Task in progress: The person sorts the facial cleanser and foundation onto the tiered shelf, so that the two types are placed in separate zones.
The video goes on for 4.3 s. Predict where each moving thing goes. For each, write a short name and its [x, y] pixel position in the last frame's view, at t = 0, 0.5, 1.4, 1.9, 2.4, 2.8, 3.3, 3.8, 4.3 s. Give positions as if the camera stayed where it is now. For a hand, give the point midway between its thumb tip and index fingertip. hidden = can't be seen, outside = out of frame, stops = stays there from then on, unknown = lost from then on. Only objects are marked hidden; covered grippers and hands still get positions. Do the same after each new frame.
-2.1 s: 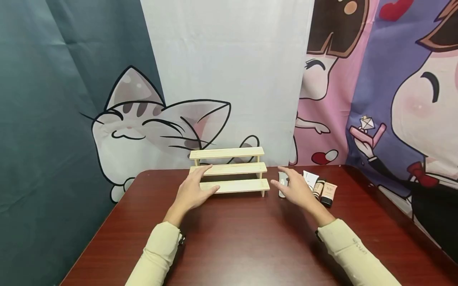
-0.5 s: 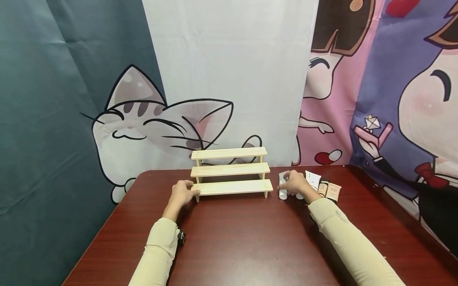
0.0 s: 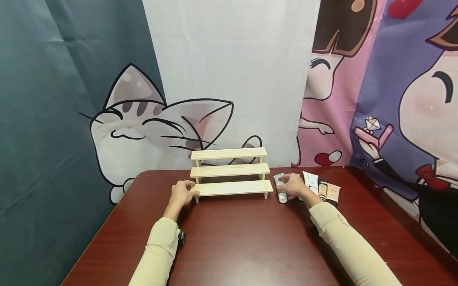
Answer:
small translucent grey cleanser tube: [281, 188] [282, 180] [266, 160] [254, 151] [243, 143] [234, 138] [225, 135] [219, 136] [214, 137]
right hand: [278, 184] [280, 176] [265, 158] [253, 149] [242, 142] [234, 137] [225, 135] [220, 137] [216, 139]

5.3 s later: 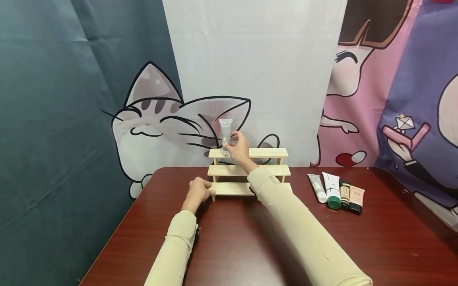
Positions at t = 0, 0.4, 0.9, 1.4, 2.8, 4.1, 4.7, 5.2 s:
right hand: [226, 140] [225, 141] [233, 144] [254, 160] [321, 183] [319, 186] [314, 186] [310, 184]

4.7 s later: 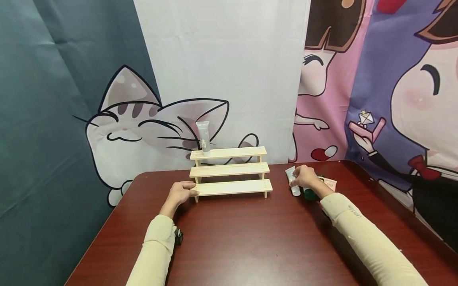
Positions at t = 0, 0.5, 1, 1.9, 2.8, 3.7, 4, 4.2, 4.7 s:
small translucent grey cleanser tube: [293, 181] [290, 181] [288, 180] [286, 168] [271, 161] [246, 153] [241, 151] [238, 150] [232, 144]
right hand: [292, 181] [288, 179] [286, 177] [284, 164] [270, 156] [244, 150] [240, 148] [238, 146] [232, 140]

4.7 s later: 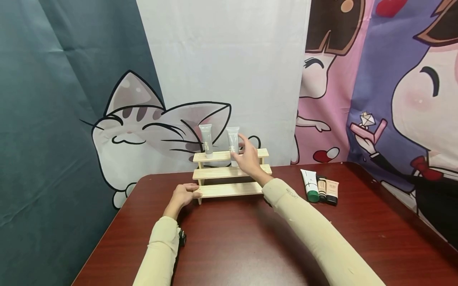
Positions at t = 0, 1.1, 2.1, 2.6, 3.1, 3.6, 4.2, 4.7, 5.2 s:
small translucent grey cleanser tube: [234, 146] [226, 138] stops
right hand: [234, 142] [226, 138] [224, 140] [224, 141] [224, 141] [229, 143] [244, 149] [259, 153] [277, 159]

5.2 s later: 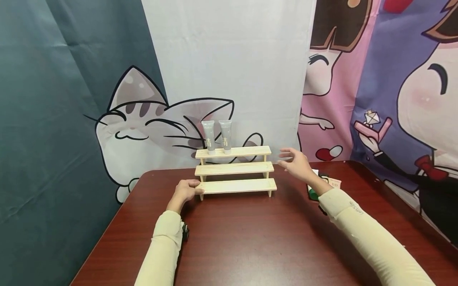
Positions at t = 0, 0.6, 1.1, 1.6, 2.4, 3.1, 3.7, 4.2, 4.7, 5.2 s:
white cleanser tube with green cap: [313, 185] [313, 185] [313, 185] [312, 184] [309, 183] [308, 182] [306, 182] [299, 178] [296, 175] [285, 167]
right hand: [279, 157] [294, 167] [309, 175] [314, 181] [311, 183] [305, 182] [303, 180] [297, 176] [293, 172] [284, 165]

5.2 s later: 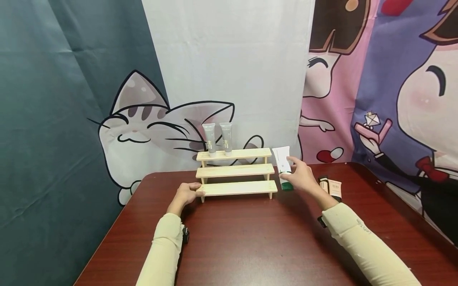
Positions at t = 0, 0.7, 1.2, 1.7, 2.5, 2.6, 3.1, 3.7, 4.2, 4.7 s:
white cleanser tube with green cap: [284, 168] [273, 159] [264, 152] [259, 146] [253, 140] [253, 138] [247, 136] stops
right hand: [285, 167] [272, 158] [264, 152] [258, 146] [254, 139] [253, 138] [248, 136] [245, 137] [245, 139] [250, 144]

